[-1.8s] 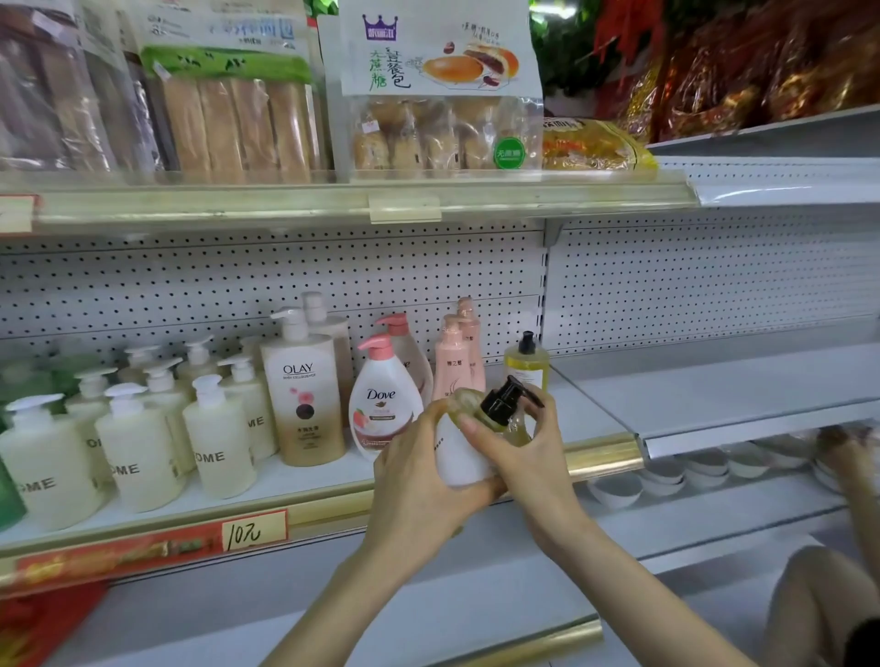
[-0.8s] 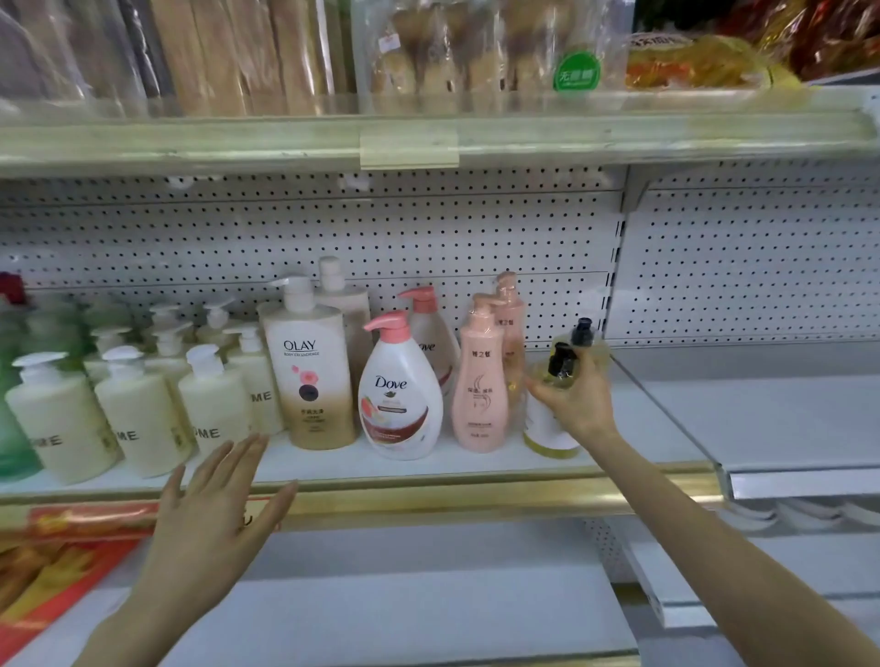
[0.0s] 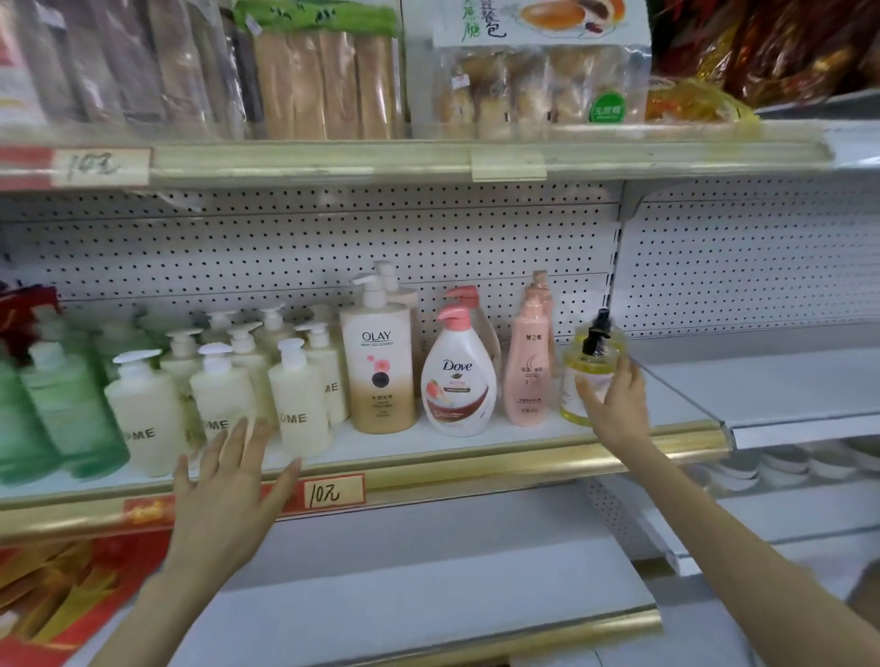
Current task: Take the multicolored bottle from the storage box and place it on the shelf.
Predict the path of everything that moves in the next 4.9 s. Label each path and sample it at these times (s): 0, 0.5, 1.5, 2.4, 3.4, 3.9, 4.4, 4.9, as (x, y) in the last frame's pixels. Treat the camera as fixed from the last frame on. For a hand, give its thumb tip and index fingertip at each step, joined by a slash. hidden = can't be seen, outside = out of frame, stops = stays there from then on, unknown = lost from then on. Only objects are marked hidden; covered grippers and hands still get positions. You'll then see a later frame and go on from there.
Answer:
left hand: (297, 464)/(260, 421) (173, 532)/(155, 483) outside outside outside outside outside outside
right hand: (576, 376)/(622, 351) (486, 517)/(528, 461) outside outside outside outside outside outside

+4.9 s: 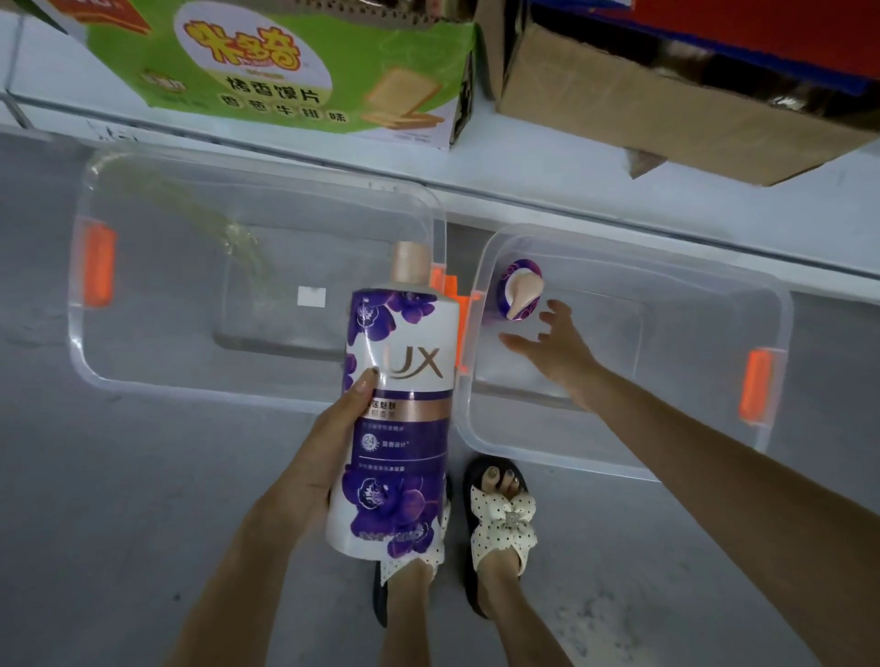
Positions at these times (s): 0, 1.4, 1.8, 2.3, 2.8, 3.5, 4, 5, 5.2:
white and purple LUX bottle: (396, 415) (416, 457) hidden hidden hidden hidden hidden hidden hidden
purple and magenta pump bottle: (520, 290) (709, 380) hidden hidden hidden hidden hidden hidden hidden
left hand: (380, 387)/(409, 397) (420, 405)/(445, 405) unknown
right hand: (499, 334)/(537, 300) (814, 198)/(639, 258) unknown

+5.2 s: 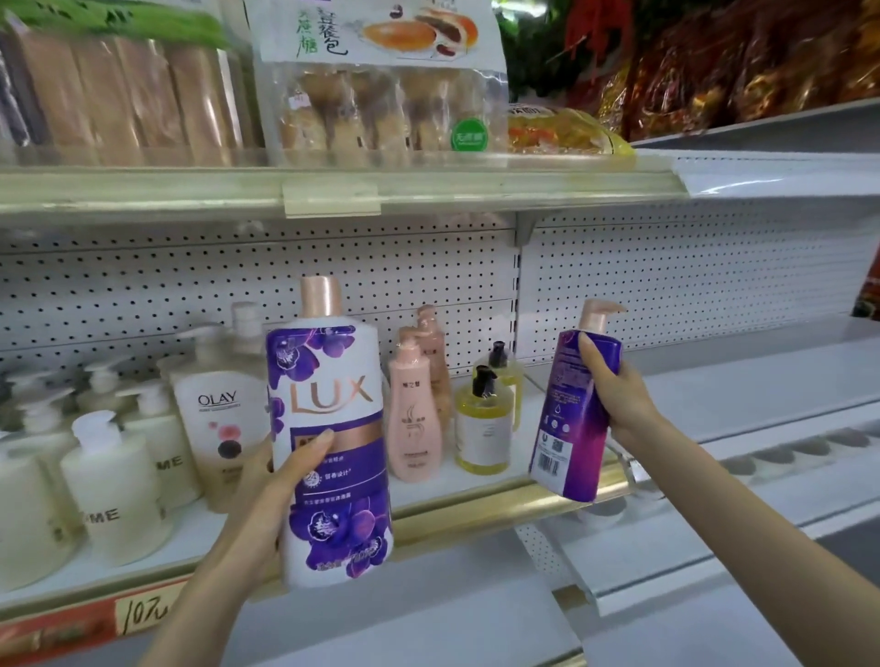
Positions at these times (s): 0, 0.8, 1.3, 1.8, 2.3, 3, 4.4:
white and purple LUX bottle: (327, 447) (410, 427) (419, 415) (414, 420) (428, 430) (563, 447) (603, 373)
purple and magenta pump bottle: (575, 410) (570, 387) (565, 392) (553, 386) stops
right hand: (579, 336)/(578, 357) (548, 353)/(561, 347) (542, 389)/(563, 354) (522, 407)/(569, 369) (555, 355)/(585, 332) (579, 381)/(581, 365) (608, 364)/(610, 374)

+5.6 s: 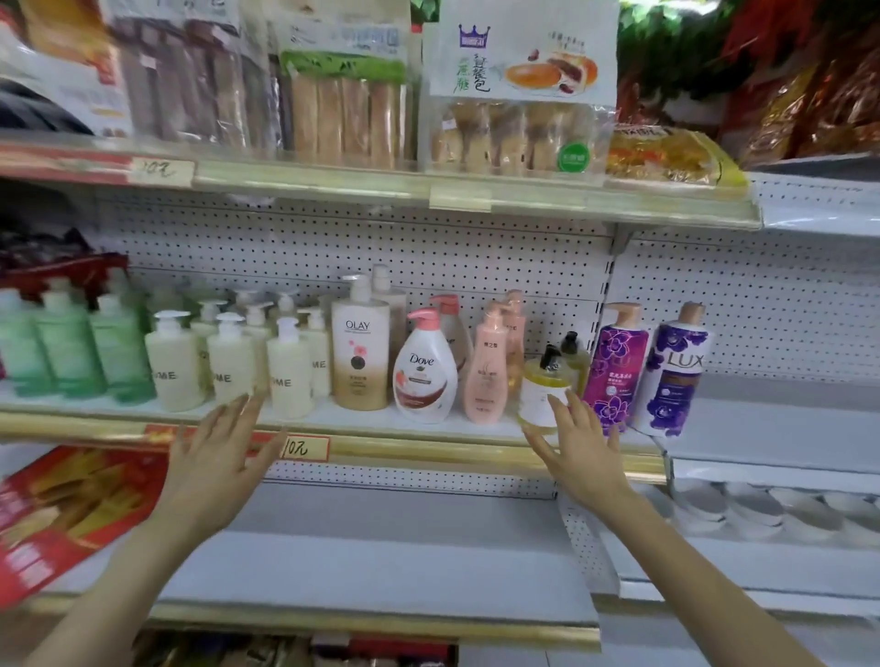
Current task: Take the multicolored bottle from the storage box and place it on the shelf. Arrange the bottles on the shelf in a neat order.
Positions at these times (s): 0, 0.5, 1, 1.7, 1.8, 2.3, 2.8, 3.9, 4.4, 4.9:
green bottle with clear cap: hidden hidden hidden (168, 294) (168, 294) (168, 294) (168, 294) (66, 280) (0, 258) (0, 258)
left hand: (283, 437)/(261, 386) (83, 475)/(70, 423) outside outside outside outside (88, 266)/(101, 262) (116, 285)/(124, 281) stops
right hand: (526, 425)/(551, 390) (395, 449)/(433, 406) (211, 464)/(278, 423) (91, 340)/(151, 320) (99, 331)/(143, 313) (87, 285)/(122, 278) (121, 249)/(140, 254) (130, 291)/(154, 274) (132, 269)/(173, 262) (183, 304)/(200, 286)

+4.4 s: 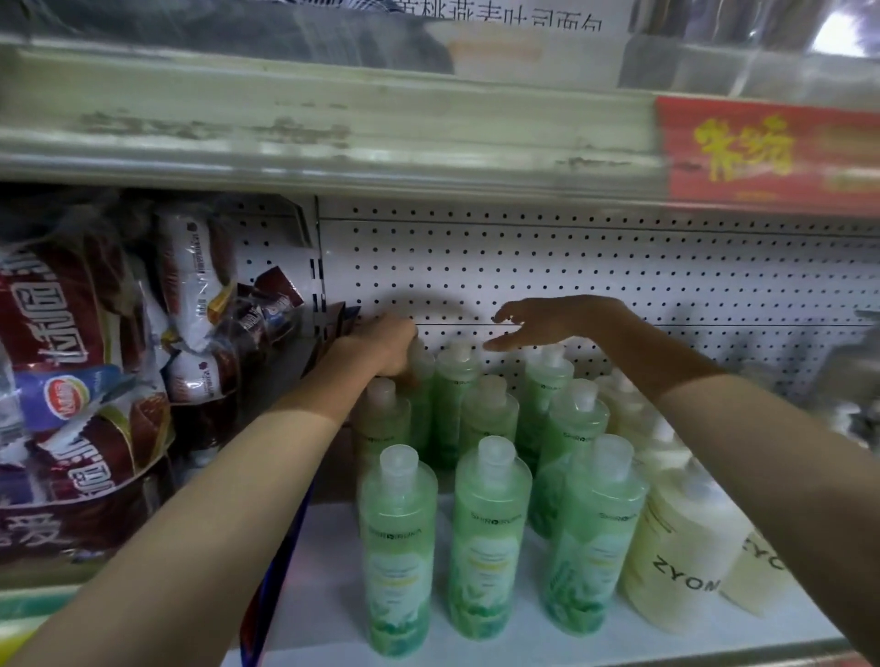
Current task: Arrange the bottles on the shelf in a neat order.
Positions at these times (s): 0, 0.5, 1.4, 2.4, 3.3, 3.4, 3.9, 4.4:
green bottle with clear cap: (382, 437) (382, 437) (382, 437) (409, 430) (417, 432) (417, 432) (425, 439) (428, 439)
green bottle with clear cap: (488, 424) (488, 424) (488, 424) (476, 423) (467, 428) (467, 428) (488, 431) (488, 431)
green bottle with clear cap: (545, 392) (532, 391) (501, 368) hidden (553, 452) stops
left hand: (408, 370)/(408, 358) (408, 372)/(410, 351) (419, 371)/(406, 358) (395, 402)/(402, 395) (423, 389)/(411, 384) (421, 390)/(409, 386) (428, 412)/(426, 383) (429, 415)/(417, 391)
right hand: (477, 346)/(491, 320) (537, 393)/(522, 353) (496, 376)/(491, 321) (484, 423)/(460, 379) (467, 412)/(450, 365) (469, 411)/(450, 365) (523, 404)/(528, 384) (567, 428)/(529, 399)

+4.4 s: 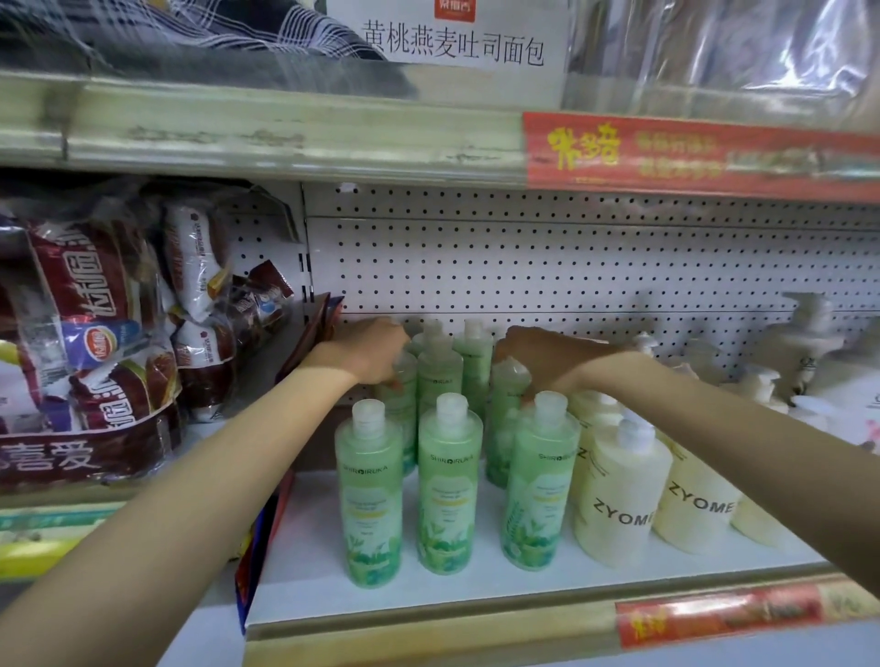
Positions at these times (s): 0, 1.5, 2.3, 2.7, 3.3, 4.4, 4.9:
green bottle with clear cap: (370, 496) (370, 496) (389, 486) (391, 454) (395, 445) stops
green bottle with clear cap: (448, 487) (448, 487) (446, 475) (440, 449) (443, 440) stops
green bottle with clear cap: (540, 484) (540, 484) (540, 484) (540, 484) (540, 484) (513, 456) (495, 434)
green bottle with clear cap: (396, 399) (405, 428) stops
left hand: (403, 388)/(393, 367) (432, 350)/(412, 340) (399, 472)/(397, 381) (395, 441)/(399, 361) (393, 427)/(401, 349) (392, 427)/(404, 348) (392, 427)/(406, 343)
right hand: (525, 397)/(492, 373) (428, 339)/(432, 340) (441, 469)/(428, 383) (441, 444)/(427, 367) (443, 434)/(430, 358) (500, 502)/(516, 444) (479, 473)/(501, 441)

